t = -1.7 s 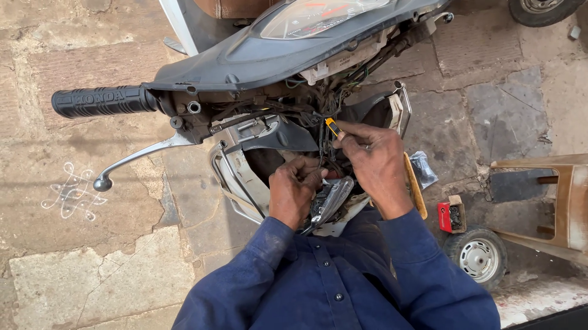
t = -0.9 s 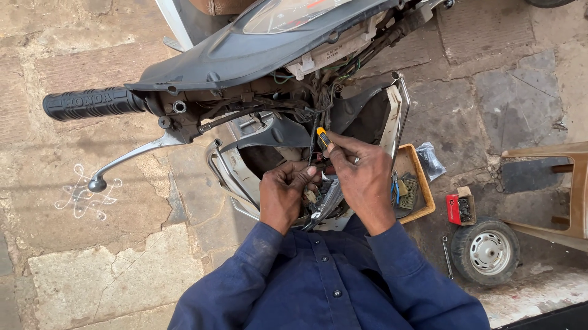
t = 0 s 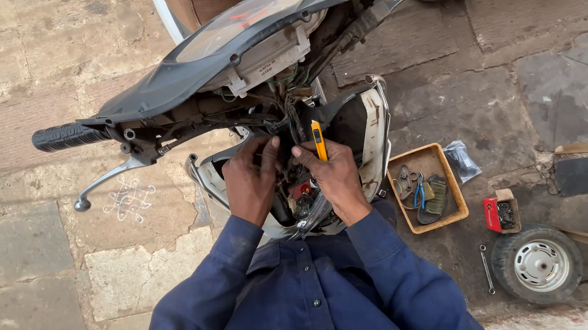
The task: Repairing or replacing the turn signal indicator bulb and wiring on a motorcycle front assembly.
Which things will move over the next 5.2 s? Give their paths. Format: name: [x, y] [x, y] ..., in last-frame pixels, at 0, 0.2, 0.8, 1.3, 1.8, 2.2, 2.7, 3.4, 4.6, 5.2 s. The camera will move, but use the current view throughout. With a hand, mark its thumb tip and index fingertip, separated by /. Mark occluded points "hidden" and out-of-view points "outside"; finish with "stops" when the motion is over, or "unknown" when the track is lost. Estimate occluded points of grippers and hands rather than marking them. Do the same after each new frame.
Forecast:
yellow utility knife: [319, 142] [319, 144] [319, 143] [319, 152] [296, 172] [292, 149] [288, 152] [286, 157] [280, 175] [308, 164]
amber indicator bulb with socket and wire lead: [292, 165] [292, 164] [298, 164] [294, 171] [285, 174] [287, 173] [289, 178] [285, 189] [286, 212] [290, 210]
left hand: [277, 142]/[277, 144] [288, 115]/[273, 119] [285, 122]/[280, 120] [284, 160]/[279, 155] [271, 149]/[280, 148] [277, 152]/[287, 148] [282, 157]/[293, 150] [278, 178]/[287, 174] [275, 178]/[284, 188] [283, 179]/[290, 195]
right hand: [296, 150]/[296, 154] [296, 152]/[297, 155] [299, 149]/[295, 151] [299, 159]/[295, 161] [287, 173]/[295, 158] [296, 155]/[299, 143] [291, 161]/[291, 147] [288, 164]/[290, 153] [281, 183]/[284, 171] [292, 164]/[294, 165]

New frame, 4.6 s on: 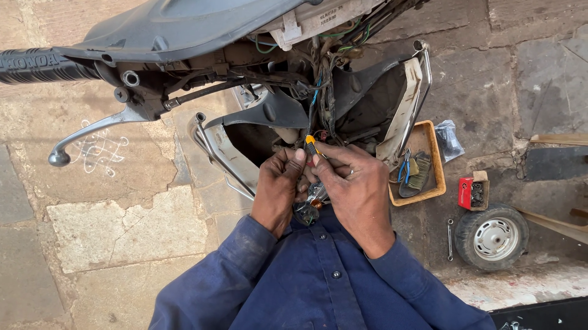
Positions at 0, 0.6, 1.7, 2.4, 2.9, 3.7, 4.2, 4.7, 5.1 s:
yellow utility knife: [314, 148] [347, 138] [341, 128] [341, 129] [341, 131] [358, 167] [349, 133] [350, 128] [358, 133]
amber indicator bulb with socket and wire lead: [306, 188] [313, 186] [310, 181] [299, 178] [297, 180] [296, 175] [300, 180] [305, 173] [312, 166]
piece of blue insulating tape: hidden hidden hidden hidden hidden hidden [320, 117] [309, 124] [318, 126]
left hand: [301, 150]/[309, 161] [312, 153]/[316, 171] [314, 104]/[318, 121] [319, 117]/[321, 110] [320, 118]/[321, 112] [321, 105]/[318, 120] [313, 110]/[315, 112] [304, 128]/[298, 130] [309, 134]/[302, 136]
right hand: [316, 158]/[317, 144] [331, 137]/[327, 137] [318, 139]/[316, 146] [335, 131]/[334, 109] [333, 132]/[331, 111] [353, 176]/[352, 159] [317, 127]/[323, 125] [322, 128]/[318, 126] [328, 132]/[324, 131]

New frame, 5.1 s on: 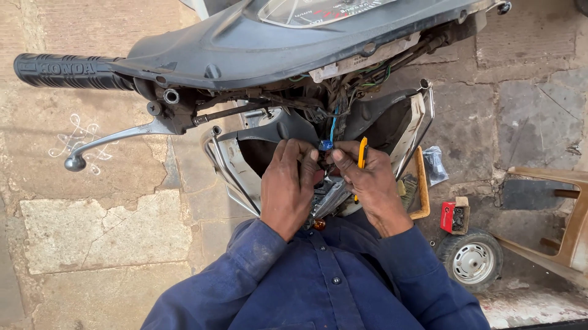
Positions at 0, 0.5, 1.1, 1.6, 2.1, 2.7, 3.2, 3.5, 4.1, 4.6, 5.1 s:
yellow utility knife: [362, 155] [367, 166] [364, 167] [361, 161] [371, 166] [366, 169] [364, 175] [368, 158] [377, 161] [370, 202] [369, 170]
amber indicator bulb with socket and wire lead: [317, 183] [324, 193] [330, 176] [330, 183] [334, 190] [324, 187] [324, 186] [333, 187] [341, 185] stops
piece of blue insulating tape: [325, 145] hidden hidden [334, 142] [338, 145] [329, 151] [326, 152] [331, 152] [342, 151] [349, 170] [409, 165]
scrap of black tape: [322, 158] [328, 154] [273, 169] [227, 182] hidden hidden hidden hidden hidden hidden hidden
left hand: [318, 152]/[310, 153] [327, 157]/[321, 139] [327, 166]/[322, 158] [239, 202]/[236, 204] [291, 156]/[284, 167] [325, 155]/[326, 160] [321, 164]/[322, 164] [326, 184]/[324, 174] [205, 217]/[199, 193] [340, 169]/[346, 173] [344, 178]/[345, 185]
right hand: [335, 151]/[329, 150] [341, 158]/[330, 155] [338, 164]/[325, 162] [337, 158]/[320, 156] [334, 165]/[333, 157] [327, 180]/[331, 173] [328, 178]/[328, 169] [336, 154]/[336, 156] [352, 151]/[345, 154] [354, 183]/[359, 181] [346, 161]/[365, 174]

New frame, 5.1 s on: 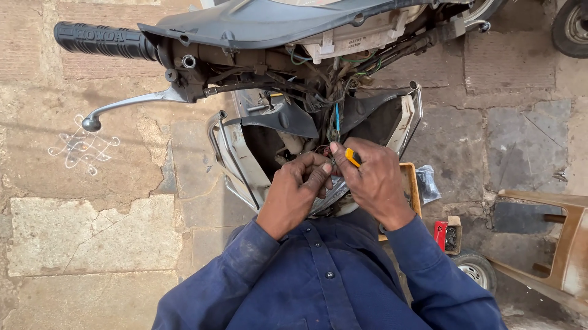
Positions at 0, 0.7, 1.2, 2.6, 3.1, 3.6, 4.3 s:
yellow utility knife: [353, 158] [503, 168] [376, 158] [347, 125] [352, 119] [338, 213] outside
amber indicator bulb with socket and wire lead: [331, 172] [312, 175] [308, 182] [314, 177] [297, 185] [301, 199] [299, 236]
piece of blue insulating tape: [388, 155] [472, 149] hidden hidden hidden hidden hidden
left hand: [330, 166]/[330, 174] [315, 168]/[321, 154] [316, 172]/[309, 157] [316, 173]/[319, 177] [296, 175]/[305, 161] [252, 136]/[270, 128] [321, 251]/[332, 239]
right hand: [331, 148]/[349, 163] [476, 151]/[490, 135] [346, 154]/[343, 152] [321, 120]/[317, 129] [324, 113]/[316, 118] [331, 174]/[296, 186] outside

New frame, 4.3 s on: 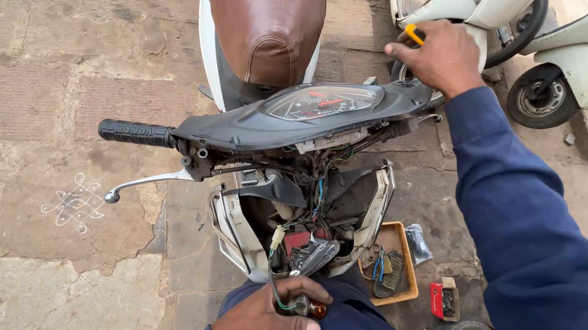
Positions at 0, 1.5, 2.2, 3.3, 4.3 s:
yellow utility knife: [414, 35] hidden hidden hidden [346, 219]
amber indicator bulb with socket and wire lead: [294, 298] [278, 265] [275, 267] [290, 281] [280, 258]
left hand: [314, 314]/[324, 302] [274, 250]/[285, 248] [272, 251]/[282, 249] [290, 277]/[273, 268] [273, 268]/[274, 251]
right hand: [391, 49]/[409, 42] [374, 83]/[383, 81] [369, 76]/[391, 79] unknown

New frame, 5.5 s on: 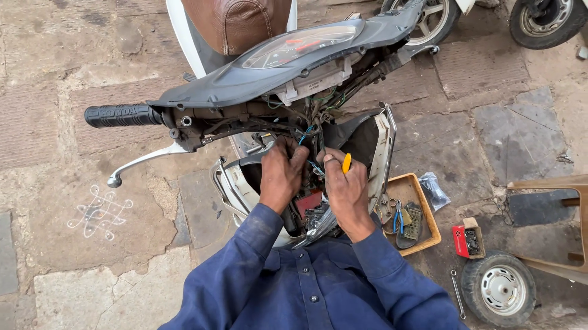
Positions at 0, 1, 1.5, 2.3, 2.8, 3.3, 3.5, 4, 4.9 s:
yellow utility knife: [346, 164] [348, 189] [345, 163] [344, 225] [345, 217] [350, 223] [340, 235] [350, 237] [338, 234]
amber indicator bulb with socket and wire lead: [314, 170] [314, 201] [325, 202] [303, 212] [319, 209] [317, 203] [312, 220] [313, 222] [303, 219]
left hand: [306, 149]/[297, 155] [307, 195]/[323, 199] [321, 195]/[327, 214] [299, 195]/[308, 187] [306, 184]/[323, 185] [303, 184]/[319, 189] [300, 201]/[313, 208] [303, 198]/[305, 212] [295, 194]/[296, 210]
right hand: [330, 158]/[318, 160] [336, 165]/[319, 165] [330, 149]/[328, 147] [319, 216]/[310, 210] [322, 202]/[317, 213] [333, 204]/[312, 216] [316, 227]/[312, 238] [329, 221]/[310, 233] [310, 236]/[310, 234]

